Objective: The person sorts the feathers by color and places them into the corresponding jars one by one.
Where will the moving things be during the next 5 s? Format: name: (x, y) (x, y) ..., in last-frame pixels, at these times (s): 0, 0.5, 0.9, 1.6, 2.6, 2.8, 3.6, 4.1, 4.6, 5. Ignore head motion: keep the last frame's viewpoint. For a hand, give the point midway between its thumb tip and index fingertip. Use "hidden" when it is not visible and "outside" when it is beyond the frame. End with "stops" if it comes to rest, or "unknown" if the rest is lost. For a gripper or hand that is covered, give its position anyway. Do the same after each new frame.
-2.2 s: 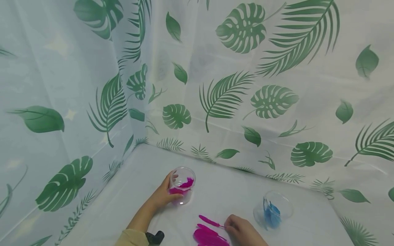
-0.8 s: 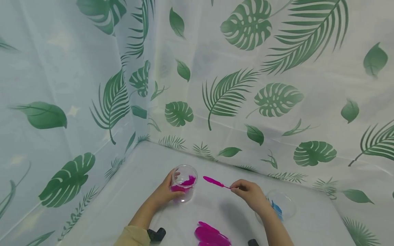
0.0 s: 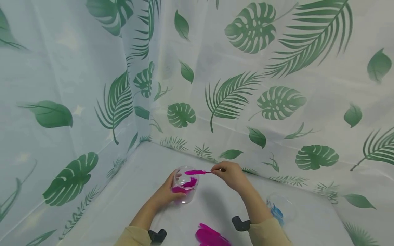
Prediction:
slim magenta feather: (196, 172) (184, 178) (185, 185) hidden hidden hidden hidden hidden hidden hidden
right hand: (219, 172) (202, 176) (198, 179) (202, 175) (240, 207) (238, 224) (233, 235) stops

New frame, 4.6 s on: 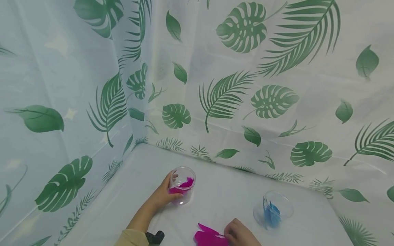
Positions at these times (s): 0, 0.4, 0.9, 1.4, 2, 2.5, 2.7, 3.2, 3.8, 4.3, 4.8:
narrow curved magenta feather: (209, 230) (210, 227) (213, 221) (213, 229) (215, 225) (213, 224) (213, 226) (215, 212) (218, 185) (205, 172) (185, 182)
right hand: (232, 235) (232, 234) (233, 231) (233, 228) (236, 219) (233, 218) (233, 220) (236, 212) (240, 186) (226, 171) (204, 177)

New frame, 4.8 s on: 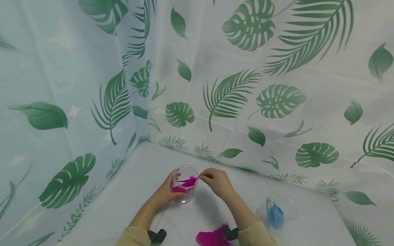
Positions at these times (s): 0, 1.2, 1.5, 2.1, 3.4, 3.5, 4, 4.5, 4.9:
fluffy magenta feather: (217, 233) (217, 233) (217, 233) (219, 233) (216, 225) (217, 224) (222, 198) (215, 177) (202, 172)
right hand: (207, 177) (236, 210) (237, 227) (236, 229) (238, 226) (239, 225) (243, 201) (236, 181) (224, 175)

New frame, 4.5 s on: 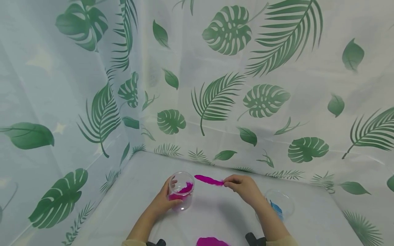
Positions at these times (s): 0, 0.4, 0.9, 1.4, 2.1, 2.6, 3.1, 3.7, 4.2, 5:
fluffy magenta feather: (209, 180) (196, 176) (186, 178) (183, 182) (182, 188) hidden hidden hidden hidden hidden
right hand: (230, 183) (218, 178) (208, 177) (202, 177) (193, 184) (198, 179) (223, 180) (244, 208) (240, 236) outside

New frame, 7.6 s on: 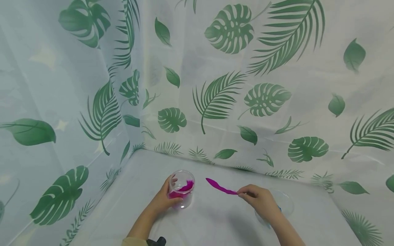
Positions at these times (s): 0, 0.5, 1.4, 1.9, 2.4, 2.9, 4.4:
broad magenta feather: (221, 187) (211, 170) (183, 181) (183, 187) (183, 189) (183, 189) hidden
right hand: (244, 194) (234, 176) (205, 179) (198, 182) (194, 183) (194, 183) (231, 193)

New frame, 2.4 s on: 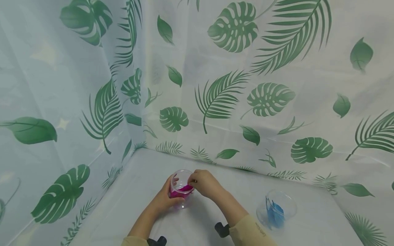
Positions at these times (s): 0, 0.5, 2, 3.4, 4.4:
right hand: (196, 183) (196, 183) (233, 193) outside outside

